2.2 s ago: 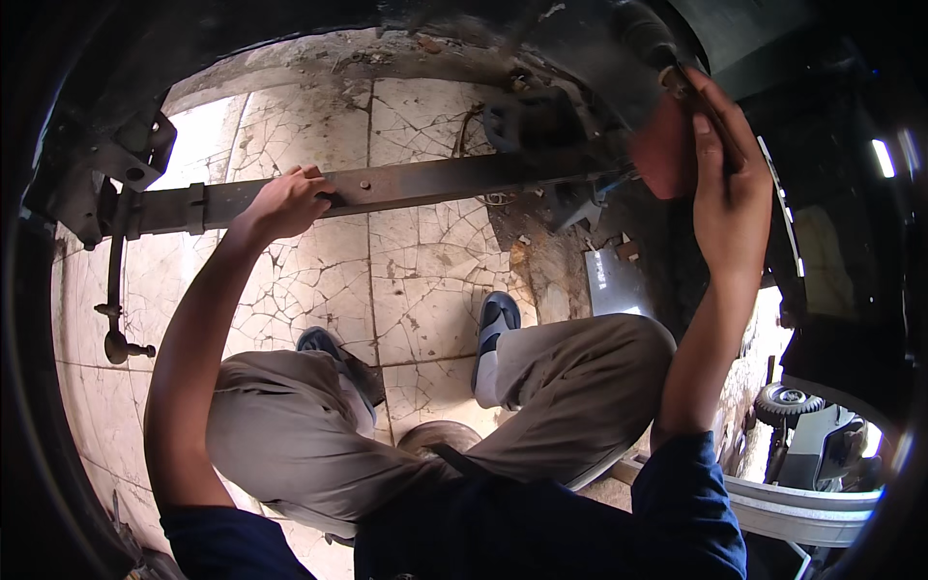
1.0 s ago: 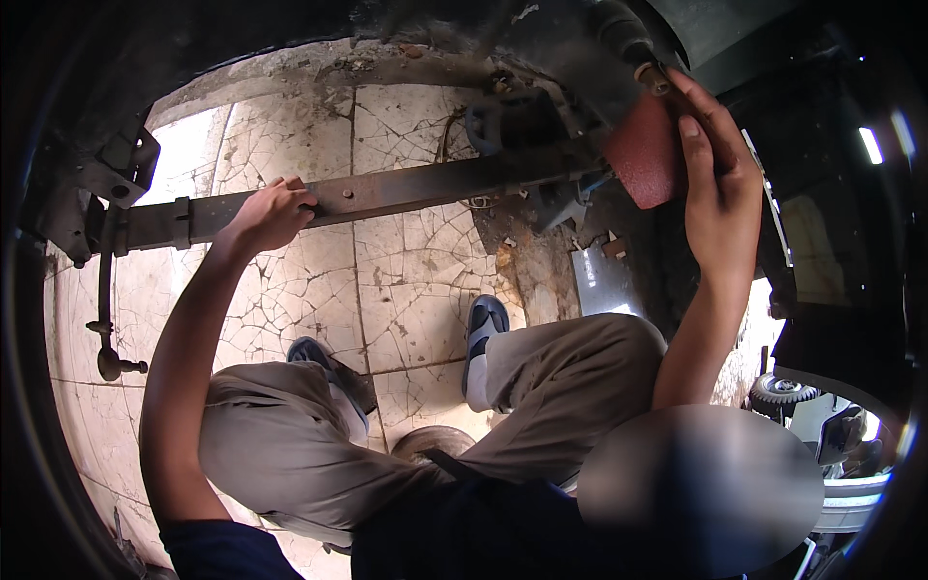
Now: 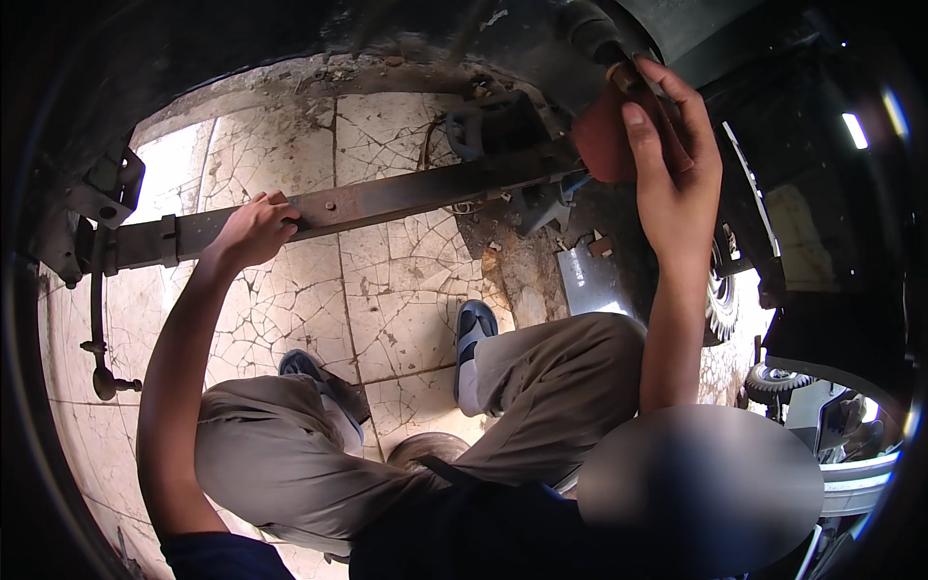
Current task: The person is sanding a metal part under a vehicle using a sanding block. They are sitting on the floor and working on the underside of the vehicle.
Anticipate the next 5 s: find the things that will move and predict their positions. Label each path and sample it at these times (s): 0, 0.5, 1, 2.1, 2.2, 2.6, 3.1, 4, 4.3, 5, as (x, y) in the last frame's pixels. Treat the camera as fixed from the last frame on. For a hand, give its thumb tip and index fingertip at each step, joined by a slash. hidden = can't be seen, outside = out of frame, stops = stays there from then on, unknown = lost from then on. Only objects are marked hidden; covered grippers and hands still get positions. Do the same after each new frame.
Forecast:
red folded sandpaper: (615, 138) (620, 136) (620, 133) (629, 133) (632, 137) (627, 131) (628, 131) (631, 131) (640, 129) (641, 124)
right hand: (636, 108)/(642, 66) (618, 98)/(640, 72) (625, 100)/(645, 83) (646, 101)/(643, 78) (652, 103)/(648, 80) (641, 94)/(642, 73) (652, 97)/(645, 70) (659, 102)/(643, 72) (683, 96)/(649, 68) (653, 104)/(640, 70)

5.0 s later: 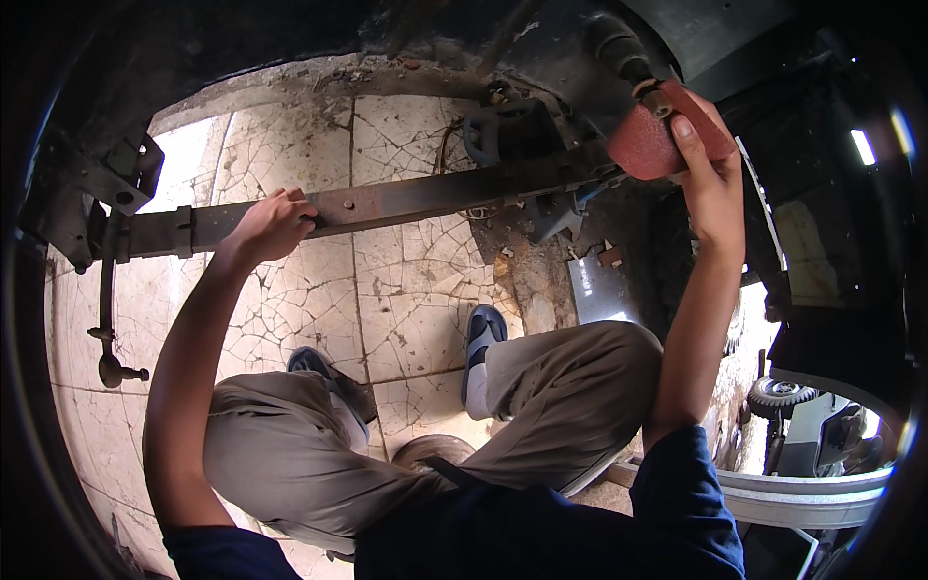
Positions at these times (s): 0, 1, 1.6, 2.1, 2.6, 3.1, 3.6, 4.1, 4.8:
red folded sandpaper: (660, 139) (680, 138) (666, 147) (672, 142) (674, 140) (667, 140) (685, 141) (683, 137) (676, 133)
left hand: (307, 227)/(308, 217) (307, 228)/(308, 216) (307, 227)/(309, 215) (543, 182)/(564, 136) (627, 104)/(637, 75) (622, 96)/(626, 78) (621, 100)/(626, 78) (629, 107)/(634, 84) (625, 106)/(631, 85)
right hand: (673, 120)/(660, 86) (681, 119)/(666, 91) (683, 131)/(672, 101) (669, 130)/(666, 93) (659, 133)/(661, 89) (662, 130)/(663, 94) (677, 139)/(665, 95) (670, 132)/(659, 92) (669, 130)/(658, 85)

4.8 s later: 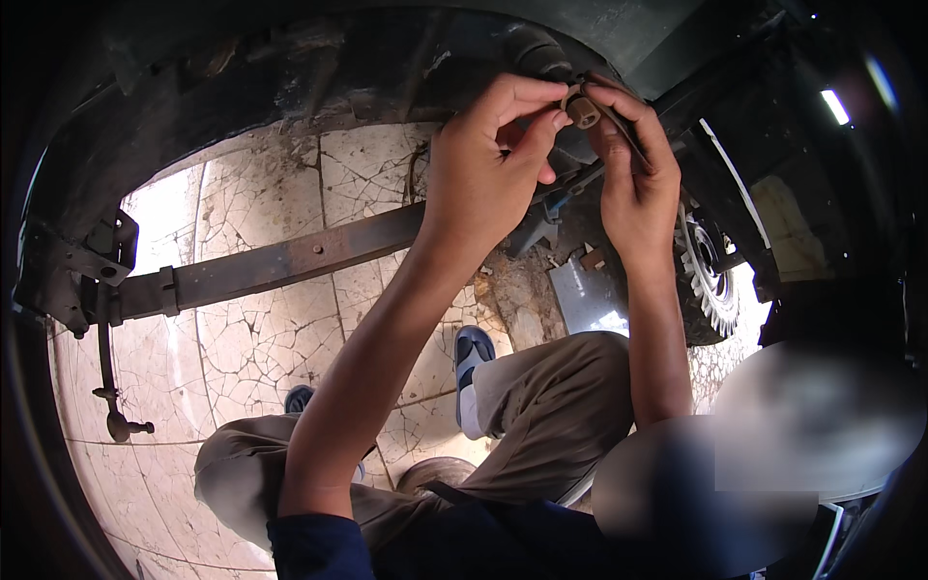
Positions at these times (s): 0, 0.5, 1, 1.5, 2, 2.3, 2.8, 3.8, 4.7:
red folded sandpaper: (618, 136) (604, 148) (611, 150) (611, 153) (608, 164) (608, 165) (609, 168) (605, 170) (607, 161)
left hand: (556, 119)/(559, 95) (548, 115)/(550, 89) (560, 130)/(570, 85) (558, 130)/(572, 93) (565, 133)/(575, 111) (566, 134)/(583, 105) (570, 134)/(579, 104) (566, 140)/(581, 108) (560, 127)/(569, 95)
right hand: (611, 133)/(591, 89) (612, 140)/(597, 102) (616, 147)/(600, 109) (615, 141)/(600, 106) (615, 142)/(606, 105) (614, 143)/(605, 106) (616, 143)/(608, 110) (615, 149)/(608, 115) (615, 139)/(603, 105)

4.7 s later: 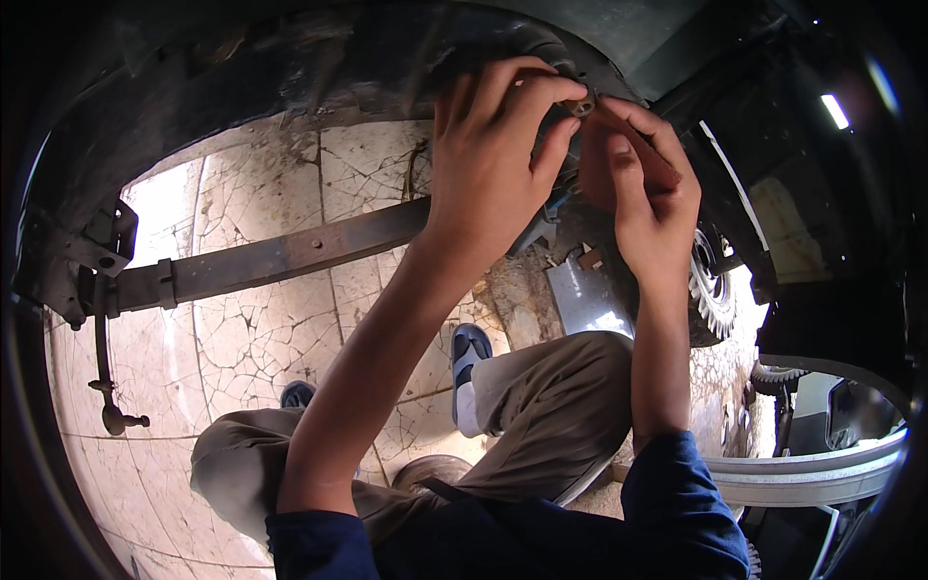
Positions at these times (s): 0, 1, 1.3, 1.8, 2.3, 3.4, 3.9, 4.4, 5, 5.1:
left hand: (561, 124)/(571, 93) (300, 272)/(313, 236) (305, 270)/(304, 224) (302, 273)/(304, 227) stops
right hand: (616, 137)/(604, 103) (614, 133)/(604, 93) (615, 133)/(601, 94) (609, 134)/(595, 97) (611, 138)/(592, 103) (600, 141)/(592, 106) stops

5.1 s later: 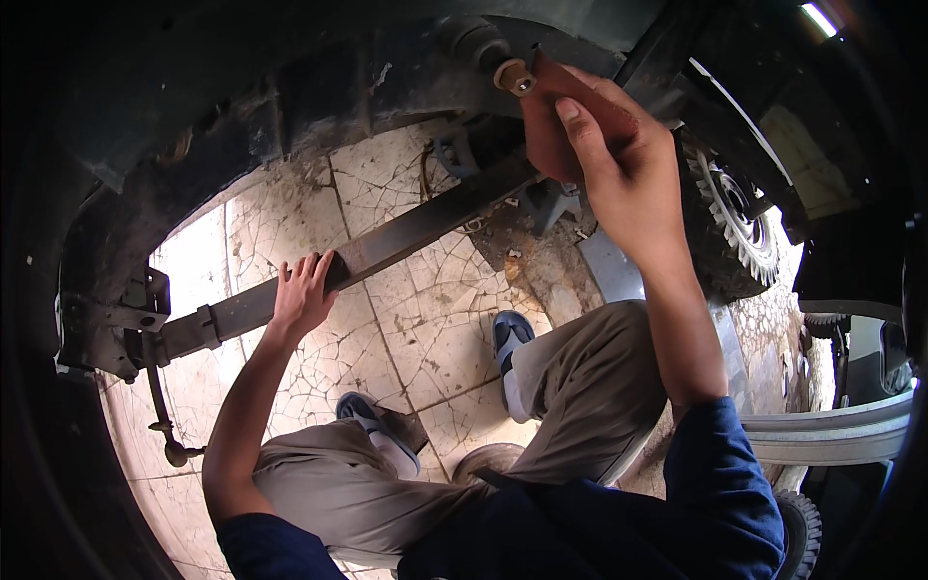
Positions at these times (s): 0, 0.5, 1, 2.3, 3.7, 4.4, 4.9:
red folded sandpaper: (563, 122) (565, 125) (570, 119) (564, 122) (587, 113) (570, 118) (578, 111)
right hand: (559, 111)/(548, 76) (561, 110)/(552, 77) (571, 104)/(564, 73) (562, 110)/(552, 84) (579, 100)/(565, 81) (568, 104)/(551, 70) (575, 110)/(550, 76)

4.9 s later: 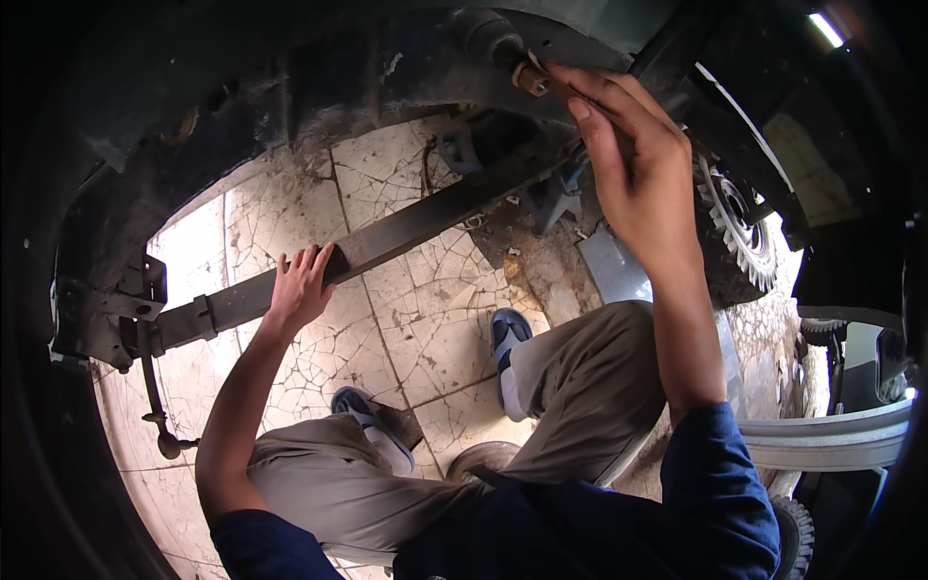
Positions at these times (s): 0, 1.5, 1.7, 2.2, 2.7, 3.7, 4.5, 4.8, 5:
red folded sandpaper: (589, 110) (587, 100) (583, 98) (577, 101) (586, 99) (579, 101) (580, 114) (587, 119) (491, 177)
right hand: (586, 109)/(563, 74) (584, 112)/(553, 72) (585, 108)/(549, 70) (587, 107)/(550, 69) (591, 104)/(550, 66) (575, 101)/(546, 64) (583, 91)/(564, 69) (618, 106)/(597, 69) (501, 181)/(484, 153)

